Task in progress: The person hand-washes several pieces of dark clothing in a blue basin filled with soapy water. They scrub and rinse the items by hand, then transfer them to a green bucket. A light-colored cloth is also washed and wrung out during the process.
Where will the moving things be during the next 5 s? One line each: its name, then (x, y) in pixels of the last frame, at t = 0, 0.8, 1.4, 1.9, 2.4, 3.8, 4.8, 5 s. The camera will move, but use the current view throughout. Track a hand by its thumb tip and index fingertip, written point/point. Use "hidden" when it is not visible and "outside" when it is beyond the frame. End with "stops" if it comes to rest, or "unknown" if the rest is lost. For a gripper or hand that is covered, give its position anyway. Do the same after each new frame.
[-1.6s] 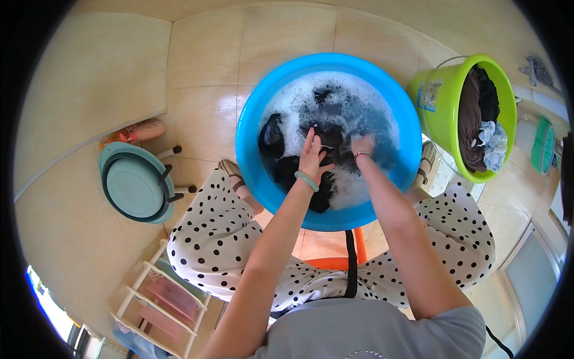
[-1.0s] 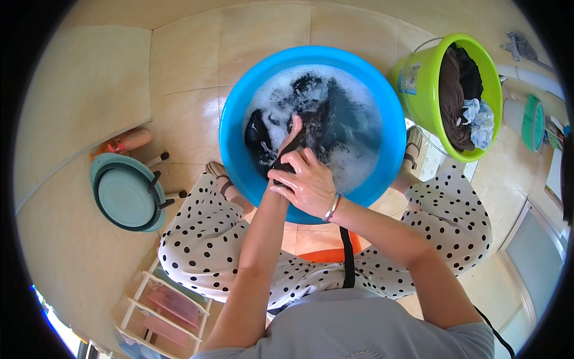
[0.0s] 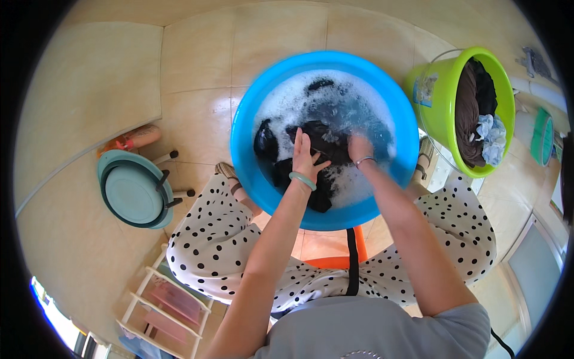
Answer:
dark brown garment with white trim: (326, 144) (313, 143) (337, 143) (329, 141) (309, 141) (312, 155) (335, 150) (331, 147)
left hand: (307, 131)/(301, 129) (296, 129)/(314, 135) (317, 130)/(324, 130) (314, 126)/(303, 123) (290, 122)/(308, 118) (308, 122)/(316, 120) (307, 128)/(327, 130) (296, 129)/(311, 119)
right hand: (349, 139)/(350, 133) (279, 184)/(284, 173) (357, 120)/(361, 125) (339, 132)/(346, 126) (277, 194)/(285, 175) (297, 197)/(302, 188) (349, 121)/(352, 122) (362, 134)/(365, 134)

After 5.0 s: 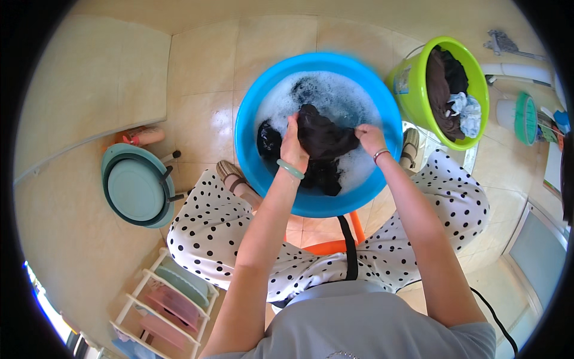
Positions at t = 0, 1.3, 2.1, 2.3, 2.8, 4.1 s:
dark brown garment with white trim: (325, 136) (318, 136) (334, 137) (335, 142) (369, 129) (343, 117)
left hand: (294, 117)/(306, 110) (294, 115)/(322, 110) (302, 97)/(340, 117) (304, 95)/(340, 123) (323, 135)/(308, 121) (282, 85)/(284, 92)
right hand: (352, 126)/(355, 127) (349, 130)/(346, 124) (362, 126)/(356, 91) (354, 133)/(346, 118) (421, 103)/(403, 100) (398, 123)/(405, 114)

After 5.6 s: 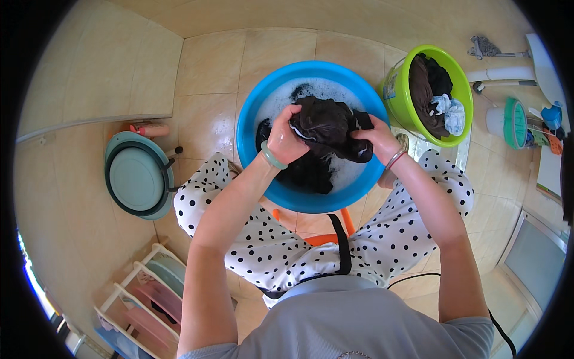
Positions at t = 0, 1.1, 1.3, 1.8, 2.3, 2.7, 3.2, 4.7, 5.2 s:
dark brown garment with white trim: (328, 127) (353, 161) (338, 163) (330, 139) (319, 143) (324, 133) (330, 114) (376, 121) (339, 130)
left hand: (298, 105)/(321, 102) (315, 128)/(332, 128) (313, 163)/(311, 161) (295, 146)/(309, 145) (308, 150)/(296, 142) (291, 133)/(287, 130) (292, 108)/(279, 102) (380, 112)/(370, 97) (302, 125)/(306, 122)
right hand: (353, 130)/(351, 118) (373, 132)/(353, 127) (367, 164)/(361, 157) (358, 145)/(353, 136) (333, 144)/(337, 137) (344, 125)/(348, 124) (380, 105)/(386, 106) (365, 126)/(380, 86) (353, 107)/(358, 118)

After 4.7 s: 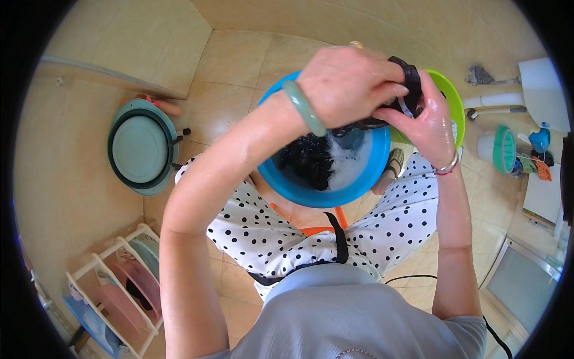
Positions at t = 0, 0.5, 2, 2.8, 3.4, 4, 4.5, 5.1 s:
dark brown garment with white trim: (390, 103) (346, 131) (379, 135) (376, 131) (376, 123) (372, 121) (335, 128) (362, 137)
left hand: (395, 94)/(387, 85) (312, 123)/(316, 121) (336, 163)/(338, 159) (339, 145)/(342, 144) (331, 136)/(336, 136) (295, 126)/(286, 128) (307, 130)/(308, 130) (325, 114)/(353, 121)
right hand: (381, 108)/(395, 80) (363, 110)/(365, 122) (420, 117)/(410, 104) (408, 106)/(399, 106) (418, 100)/(408, 102) (432, 111)/(426, 102) (349, 137)/(355, 143) (392, 151)/(395, 151)

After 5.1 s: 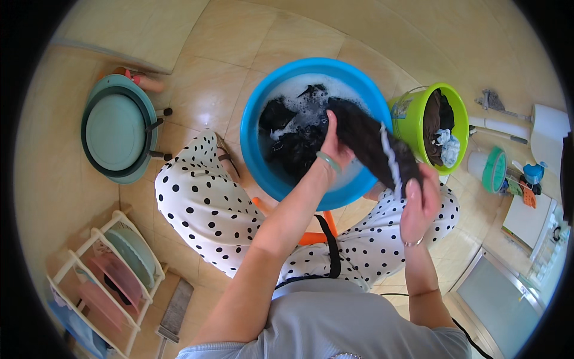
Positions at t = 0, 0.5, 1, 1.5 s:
dark brown garment with white trim: (372, 148) (357, 137) (348, 162) (342, 140)
left hand: (330, 112)/(358, 123) (338, 134)/(354, 137) (344, 168)/(354, 171) (323, 127)/(349, 133)
right hand: (410, 179)/(411, 178) (385, 107)/(386, 113) (355, 118)/(343, 121) (346, 156)/(346, 156)

